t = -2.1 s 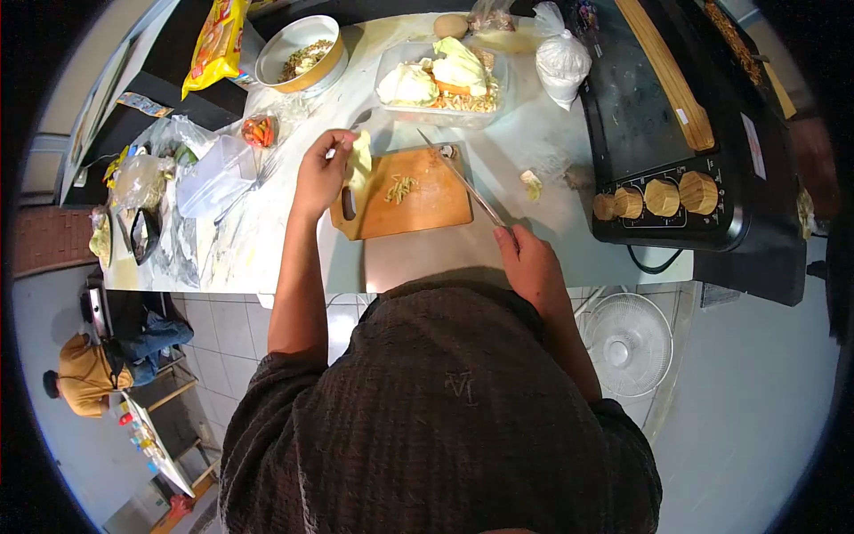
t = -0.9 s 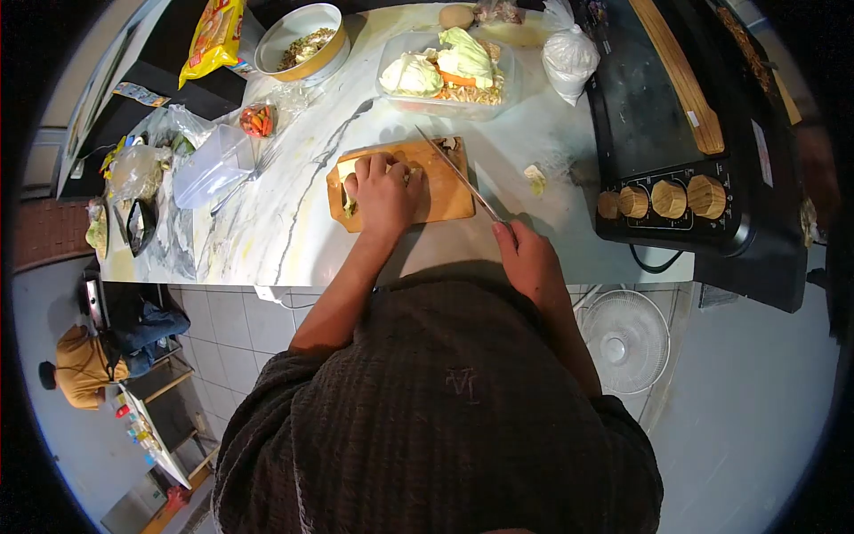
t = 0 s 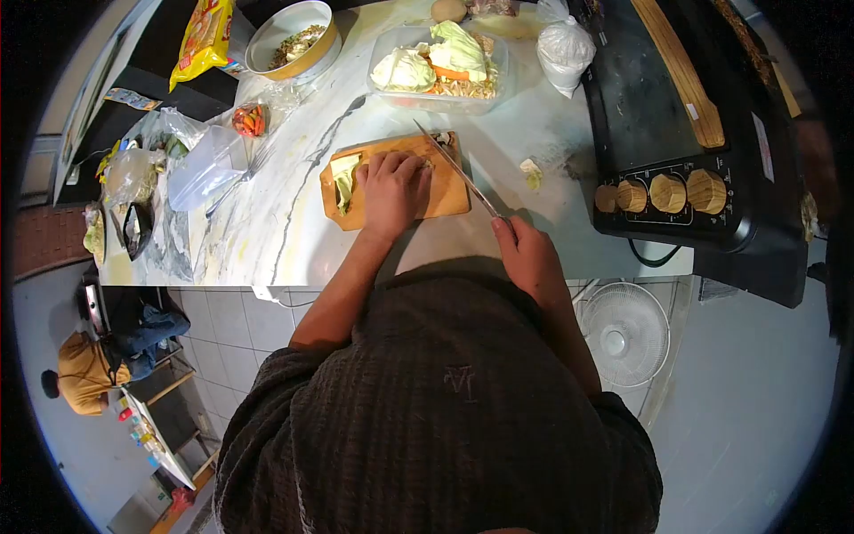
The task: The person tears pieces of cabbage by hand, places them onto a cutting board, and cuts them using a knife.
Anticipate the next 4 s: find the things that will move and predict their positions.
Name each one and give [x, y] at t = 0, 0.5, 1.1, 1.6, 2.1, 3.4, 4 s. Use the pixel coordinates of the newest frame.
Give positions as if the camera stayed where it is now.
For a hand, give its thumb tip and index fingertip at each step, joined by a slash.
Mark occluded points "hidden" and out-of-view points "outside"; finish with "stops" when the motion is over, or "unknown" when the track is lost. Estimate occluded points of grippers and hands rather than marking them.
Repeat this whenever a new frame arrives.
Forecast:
long kitchen knife: [466, 179] [466, 179] [459, 186] [460, 192] stops
right hand: [497, 222]/[508, 239] [496, 222]/[508, 239] [490, 225]/[500, 243] [485, 227]/[498, 242] [484, 237]/[498, 245] [480, 229]/[495, 243] [483, 238]/[499, 247]

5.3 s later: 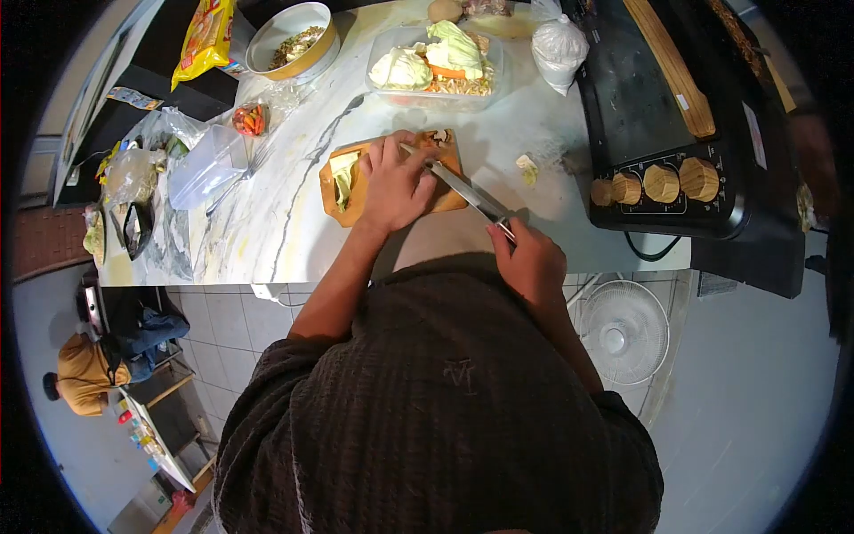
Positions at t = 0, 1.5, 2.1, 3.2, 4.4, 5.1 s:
long kitchen knife: [470, 196] [486, 187] [495, 184] [506, 183] [493, 181] [491, 179]
left hand: [428, 178]/[435, 155] [438, 168]/[433, 156] [429, 166]/[425, 161] [434, 76]/[434, 66] [383, 170]/[381, 167] [386, 165]/[380, 161]
right hand: [492, 230]/[510, 238] [501, 216]/[513, 230] [512, 216]/[522, 231] [522, 217]/[532, 235] [509, 214]/[519, 231] [510, 215]/[520, 231]

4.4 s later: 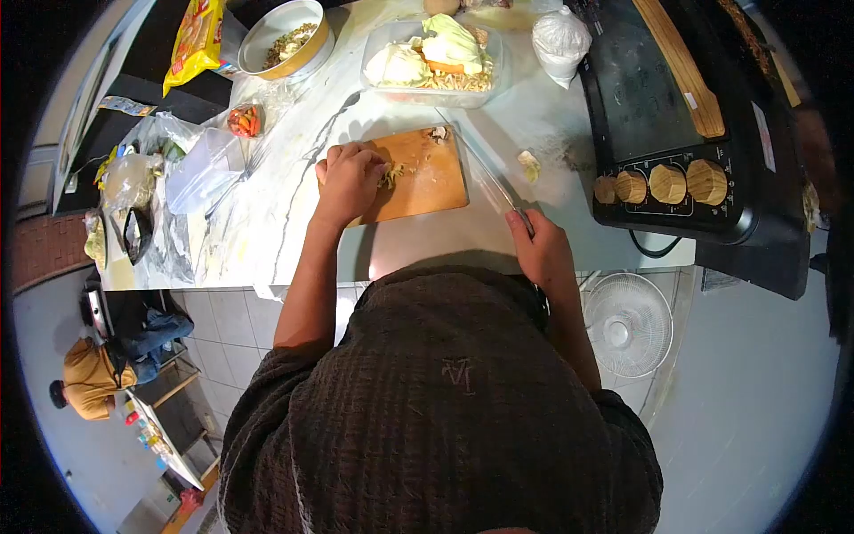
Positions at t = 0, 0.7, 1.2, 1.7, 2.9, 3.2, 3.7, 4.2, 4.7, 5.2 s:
long kitchen knife: [494, 179] [492, 177] [495, 181] [489, 184] [465, 188] stops
small bunch of cabbage shreds: [391, 175] [390, 172] [420, 157] hidden hidden hidden hidden hidden hidden hidden
left hand: [381, 169]/[380, 166] [384, 164]/[378, 160] [419, 160]/[415, 147] [423, 163]/[417, 153] [417, 166]/[420, 157] stops
right hand: [511, 213]/[521, 230] [512, 214]/[522, 229] [515, 217]/[525, 233] [509, 219]/[521, 234] [497, 229]/[502, 243] [497, 228]/[499, 240] [493, 224]/[496, 242] [494, 217]/[499, 233] stops

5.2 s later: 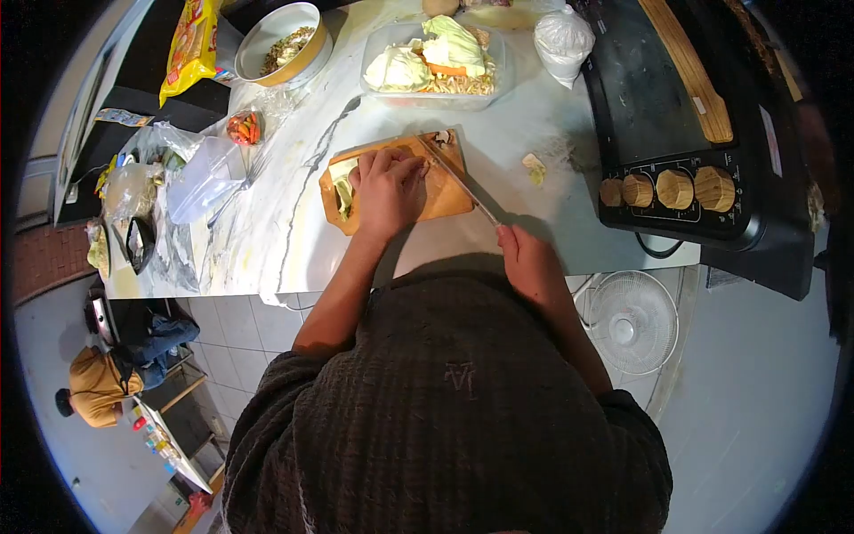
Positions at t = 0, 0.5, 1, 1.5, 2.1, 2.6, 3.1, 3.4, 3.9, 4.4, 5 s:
long kitchen knife: [467, 191] [474, 184] [483, 182] [489, 182] [501, 176] [501, 177] [498, 181] [494, 183] stops
left hand: [420, 173]/[420, 163] [428, 173]/[426, 159] [442, 166]/[432, 157] [427, 156]/[420, 156] [426, 65]/[421, 65] [427, 72]/[427, 67] [409, 89]/[399, 82] [395, 195]/[380, 169] [387, 193]/[380, 185] [388, 176]/[382, 173] [394, 189]/[387, 175]
right hand: [504, 228]/[507, 241] [507, 226]/[512, 241] [515, 226]/[517, 239] [518, 226]/[520, 239] [531, 224]/[529, 236] [530, 225]/[529, 238] [529, 227]/[527, 238] [525, 226]/[523, 239] [519, 225]/[518, 239] [522, 225]/[522, 238] [521, 223]/[525, 241]

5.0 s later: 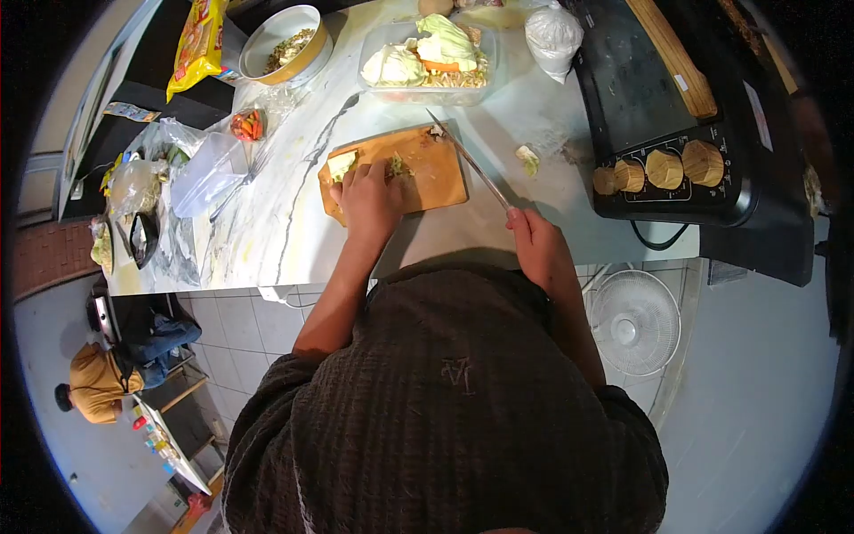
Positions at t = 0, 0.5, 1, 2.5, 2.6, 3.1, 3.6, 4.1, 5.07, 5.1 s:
long kitchen knife: [480, 172] [480, 172] [482, 172] [462, 177] [463, 177] [468, 176] [465, 176] [453, 183] stops
left hand: [390, 181]/[384, 167] [380, 176]/[379, 163] [395, 174]/[384, 156] [405, 168]/[401, 152] [405, 166]/[401, 153] [394, 163]/[391, 155] [400, 173]/[393, 162] [408, 170]/[408, 165] stops

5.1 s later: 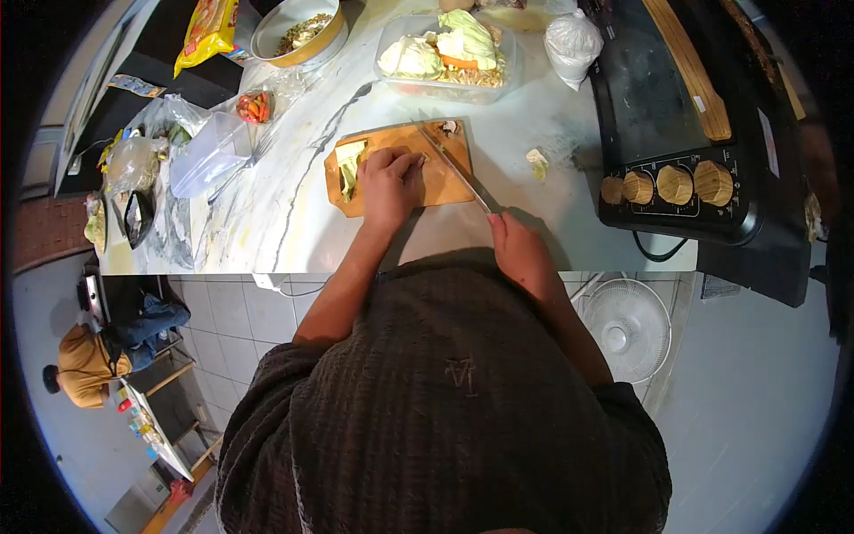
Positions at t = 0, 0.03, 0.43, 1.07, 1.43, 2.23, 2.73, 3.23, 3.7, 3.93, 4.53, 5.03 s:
long kitchen knife: [462, 179] [462, 180] [453, 181] [451, 178] [454, 179] [452, 182] [452, 181] [451, 181] [457, 184] [466, 173] [446, 186] [439, 187]
left hand: [418, 165]/[416, 158] [418, 166]/[417, 158] [415, 164]/[417, 157] [416, 161]/[415, 155] [416, 162]/[415, 157] [412, 163]/[411, 158] [412, 163]/[411, 157] [414, 161]/[412, 156] [414, 170]/[408, 157] [406, 173]/[395, 161] stops

